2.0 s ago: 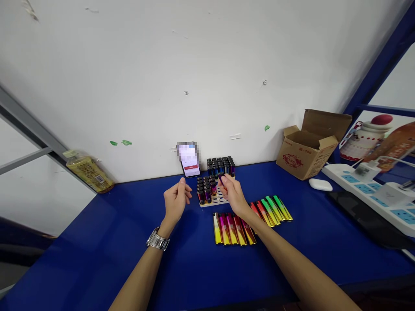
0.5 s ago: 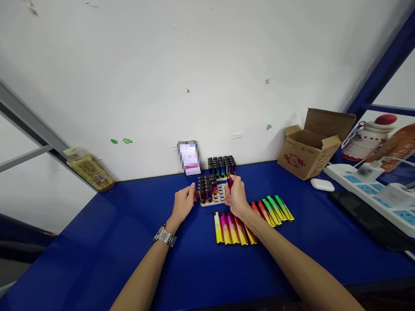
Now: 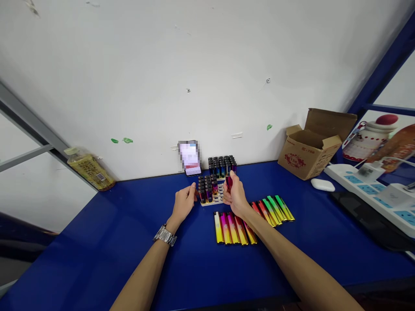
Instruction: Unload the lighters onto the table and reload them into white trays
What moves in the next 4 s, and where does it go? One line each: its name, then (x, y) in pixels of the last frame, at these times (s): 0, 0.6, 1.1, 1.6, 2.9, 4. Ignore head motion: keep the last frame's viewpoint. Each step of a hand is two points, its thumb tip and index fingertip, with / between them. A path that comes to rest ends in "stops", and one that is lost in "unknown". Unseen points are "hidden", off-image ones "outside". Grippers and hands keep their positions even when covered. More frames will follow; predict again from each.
magenta and gold lighter: (230, 182) (217, 187) (217, 191) hidden hidden hidden
silver-blue and gold lighter: (219, 228) (219, 228) (219, 228) (214, 232) (222, 186) (227, 187)
left hand: (196, 182)/(197, 199) (196, 182)/(196, 199) (193, 183)/(191, 200) (215, 223)/(204, 224) (182, 150)/(183, 156) (196, 181)/(202, 178)
right hand: (230, 170)/(227, 186) (219, 181)/(223, 191) (220, 187)/(230, 196) (218, 189)/(222, 198) (223, 186)/(222, 192) (226, 180)/(229, 192)

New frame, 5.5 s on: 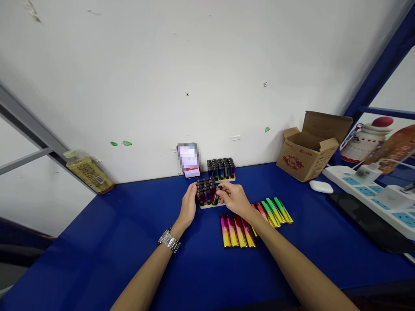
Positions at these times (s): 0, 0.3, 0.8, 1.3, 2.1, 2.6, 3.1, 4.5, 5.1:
magenta and gold lighter: (225, 232) (225, 232) (225, 232) (225, 232) (216, 222) (208, 195) (226, 185) (232, 188) (226, 181)
left hand: (194, 184)/(201, 181) (195, 184)/(201, 181) (194, 187)/(196, 182) (231, 227)/(222, 217) (216, 225)/(209, 228) (210, 195)/(207, 200) (192, 185)/(195, 181) (195, 186)/(199, 181) (194, 186)/(200, 181)
right hand: (216, 190)/(217, 193) (217, 190)/(217, 195) (213, 201)/(222, 202) (219, 201)/(222, 204) (223, 199)/(223, 202) (208, 202)/(209, 203) (221, 183)/(224, 189) (231, 181)/(232, 193) (227, 176)/(225, 182)

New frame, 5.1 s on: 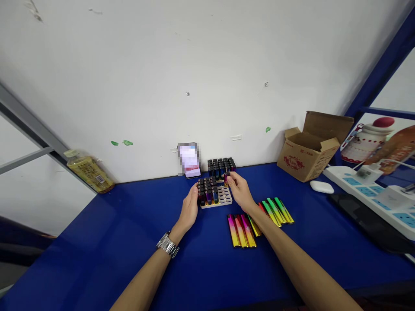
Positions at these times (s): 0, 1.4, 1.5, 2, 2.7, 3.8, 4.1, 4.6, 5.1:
magenta and gold lighter: (233, 231) (233, 230) (228, 228) (215, 208) (215, 190) (231, 188) (231, 188) (228, 184) (223, 184)
left hand: (195, 186)/(201, 181) (240, 229)/(232, 216) (233, 227)/(231, 214) (220, 208)/(223, 210) (199, 192)/(206, 181) (196, 186)/(199, 178) stops
right hand: (227, 176)/(225, 182) (223, 180)/(223, 190) (223, 180)/(222, 189) (229, 178)/(227, 186) (212, 195)/(213, 197) (232, 180)/(234, 193) (232, 179)/(233, 194) (230, 172)/(227, 186) (226, 179)/(224, 184)

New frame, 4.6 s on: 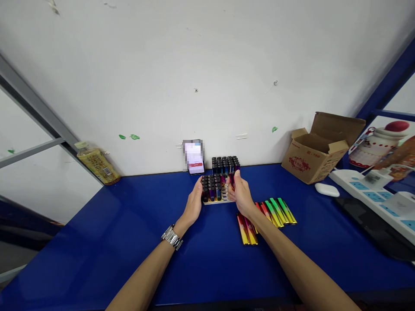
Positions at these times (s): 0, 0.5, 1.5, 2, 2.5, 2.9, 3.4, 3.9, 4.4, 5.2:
magenta and gold lighter: (232, 181) (227, 182) (224, 185) stops
red and gold lighter: (243, 230) (243, 230) (243, 230) (240, 227) (227, 211) (222, 188) (236, 179) (233, 185) stops
left hand: (200, 182)/(203, 174) (200, 182)/(203, 174) (203, 188)/(202, 177) (244, 228)/(239, 226) (221, 216)/(226, 216) (224, 197)/(223, 192) (198, 185)/(197, 178) (200, 183)/(204, 176) stops
right hand: (235, 170)/(231, 184) (230, 176)/(228, 181) (229, 183)/(226, 188) (227, 181)/(227, 189) (225, 181)/(226, 186) (227, 184)/(229, 195) (236, 171)/(232, 181) (232, 175)/(235, 193) (233, 178)/(235, 193) (234, 179)/(235, 193)

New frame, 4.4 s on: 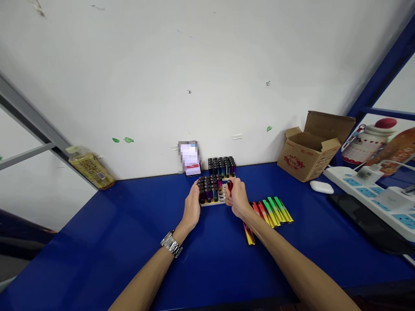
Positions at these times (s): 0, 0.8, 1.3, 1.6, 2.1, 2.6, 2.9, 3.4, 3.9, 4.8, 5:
red and gold lighter: (230, 186) (230, 186) (229, 178) (224, 183) (221, 187) stops
magenta and gold lighter: (249, 233) (249, 233) (249, 233) (249, 233) (249, 233) (249, 229) (231, 207) (221, 187) (227, 178) stops
left hand: (196, 185)/(200, 177) (196, 184)/(200, 177) (197, 184)/(200, 177) (197, 184)/(201, 177) (193, 186)/(195, 179) (253, 245)/(255, 236) (230, 222)/(234, 222) (217, 197)/(220, 195) (211, 196)/(214, 188) (211, 194)/(199, 177) (211, 194)/(200, 177)
right hand: (229, 179)/(232, 194) (230, 180)/(232, 194) (227, 174)/(226, 175) (220, 184)/(222, 180) (221, 188)/(219, 184) (225, 181)/(224, 187) (229, 178)/(231, 189) (229, 176)/(226, 187) (227, 175)/(228, 179) unknown

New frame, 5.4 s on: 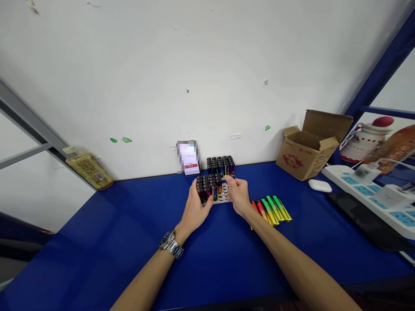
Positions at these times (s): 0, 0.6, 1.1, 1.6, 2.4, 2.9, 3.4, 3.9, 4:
magenta and gold lighter: (226, 180) (226, 181) (232, 180) (227, 182) (221, 189) (220, 189) (220, 189) hidden hidden
green and gold lighter: (252, 223) (252, 223) (252, 223) (252, 223) (252, 223) (253, 215) (232, 213) (220, 183) (220, 184)
left hand: (211, 195)/(200, 177) (210, 196)/(201, 176) (210, 196)/(200, 176) (211, 196)/(200, 176) (209, 196)/(194, 176) (255, 229)/(257, 217) (229, 215)/(231, 217) (217, 190)/(212, 191) (217, 192)/(210, 193)
right hand: (225, 177)/(233, 189) (225, 178)/(227, 187) (234, 169)/(229, 184) (222, 178)/(229, 181) (220, 192)/(224, 196) (226, 181)/(232, 189) (234, 171)/(237, 184) (215, 184)/(223, 196) (212, 185)/(216, 194)

